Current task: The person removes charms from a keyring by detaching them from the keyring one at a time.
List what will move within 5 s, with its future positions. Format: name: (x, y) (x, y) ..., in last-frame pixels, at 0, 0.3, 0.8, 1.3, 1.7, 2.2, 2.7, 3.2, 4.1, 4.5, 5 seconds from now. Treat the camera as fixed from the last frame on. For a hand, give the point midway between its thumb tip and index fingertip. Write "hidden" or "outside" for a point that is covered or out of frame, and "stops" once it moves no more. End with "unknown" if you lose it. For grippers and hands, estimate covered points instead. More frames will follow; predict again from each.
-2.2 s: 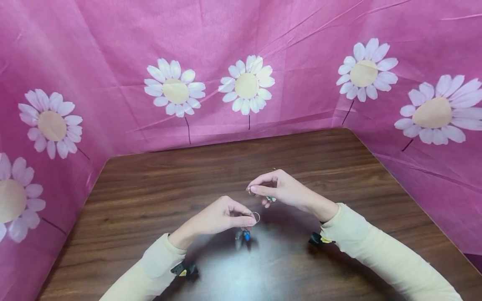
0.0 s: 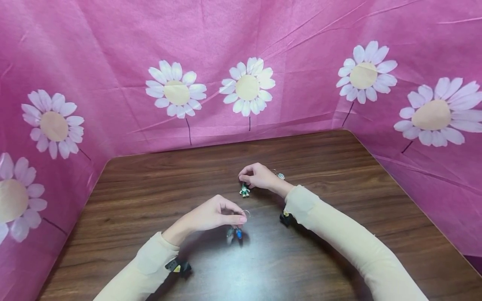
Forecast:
blue figure charm: (239, 234) (238, 234) (238, 233) (238, 233) (238, 209) (237, 206) (236, 207) hidden hidden (254, 190) hidden
teal green figure charm: (230, 236) (229, 236) (228, 235) (228, 235) (233, 213) (234, 209) (234, 205) (235, 200) (235, 197) (236, 199) (239, 199)
metal keyring: (246, 215) (245, 215) (244, 214) (244, 214) (235, 191) (233, 185) (233, 185) stops
left hand: (250, 222) (249, 222) (249, 222) (248, 221) (242, 196) (239, 189) stops
right hand: (243, 180) (243, 180) (243, 179) (243, 178) (242, 181) (239, 199) (239, 203) (242, 198) (245, 193) (243, 195) (243, 197)

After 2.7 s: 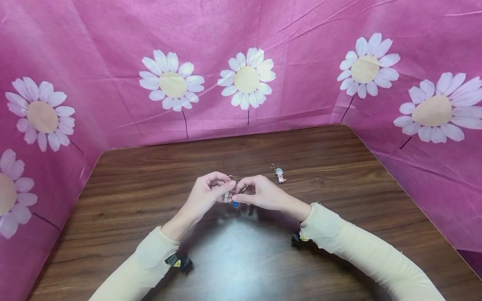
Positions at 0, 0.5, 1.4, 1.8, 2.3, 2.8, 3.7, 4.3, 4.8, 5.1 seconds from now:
blue figure charm: (235, 204) hidden hidden (254, 186) hidden hidden (256, 193) stops
right hand: (238, 199) (241, 195) (245, 189) (243, 192) (243, 193) (246, 192) (246, 186) stops

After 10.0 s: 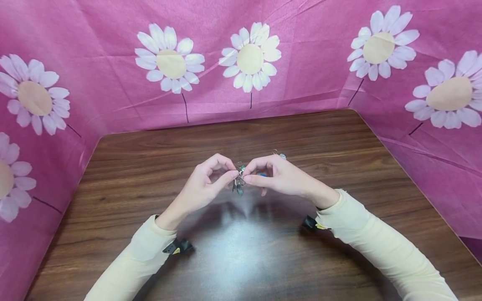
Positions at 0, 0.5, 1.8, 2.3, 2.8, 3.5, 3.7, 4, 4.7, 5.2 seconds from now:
metal keyring: (239, 174) (239, 171) (241, 178) (243, 179) (243, 182) (243, 186) (244, 184) (243, 179) (242, 175) (244, 178)
left hand: (240, 174) (239, 170) (246, 180) (244, 183) (244, 184) (245, 190) (245, 187) (244, 181) (244, 176) (247, 181)

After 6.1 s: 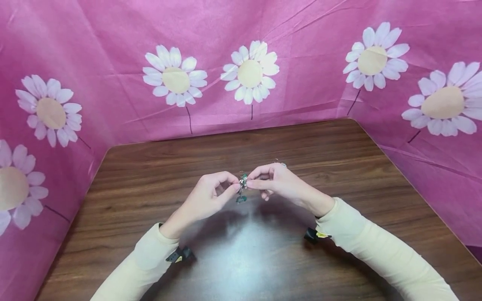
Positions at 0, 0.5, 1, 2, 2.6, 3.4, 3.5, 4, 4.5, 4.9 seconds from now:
blue figure charm: (264, 181) (264, 184) hidden hidden hidden (284, 170) (280, 171) (264, 175) stops
teal green figure charm: (241, 199) (246, 201) (241, 193) (237, 201) (226, 205) (212, 209) (211, 208) (210, 205) (213, 206) (215, 206)
metal keyring: (242, 184) (243, 188) (243, 182) (242, 186) (245, 201) (228, 190) (226, 188) (224, 185) stops
left hand: (245, 190) (246, 193) (247, 188) (249, 193) (249, 208) (232, 197) (231, 194) (227, 189) stops
right hand: (251, 186) (252, 192) (250, 186) (249, 183) (248, 185) (280, 162) (279, 163) (263, 168) (261, 166) (260, 165)

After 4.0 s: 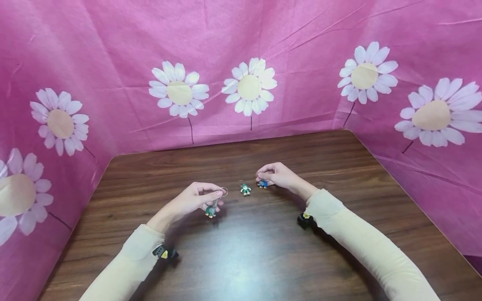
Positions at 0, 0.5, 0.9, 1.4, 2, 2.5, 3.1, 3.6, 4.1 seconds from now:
teal green figure charm: (210, 212) (213, 212) (214, 213) (215, 213) (229, 207) (243, 204) (246, 205) (249, 205) (255, 214)
metal keyring: (224, 191) (223, 191) (224, 191) (225, 191) (233, 184) (240, 183) (237, 185) (237, 192) (236, 201)
left hand: (227, 195) (227, 195) (228, 196) (230, 196) (237, 188) (244, 187) (240, 190) (240, 196) (239, 203)
right hand: (262, 176) (260, 174) (259, 173) (259, 174) (247, 195) (243, 196) (246, 194) (246, 196) (245, 203)

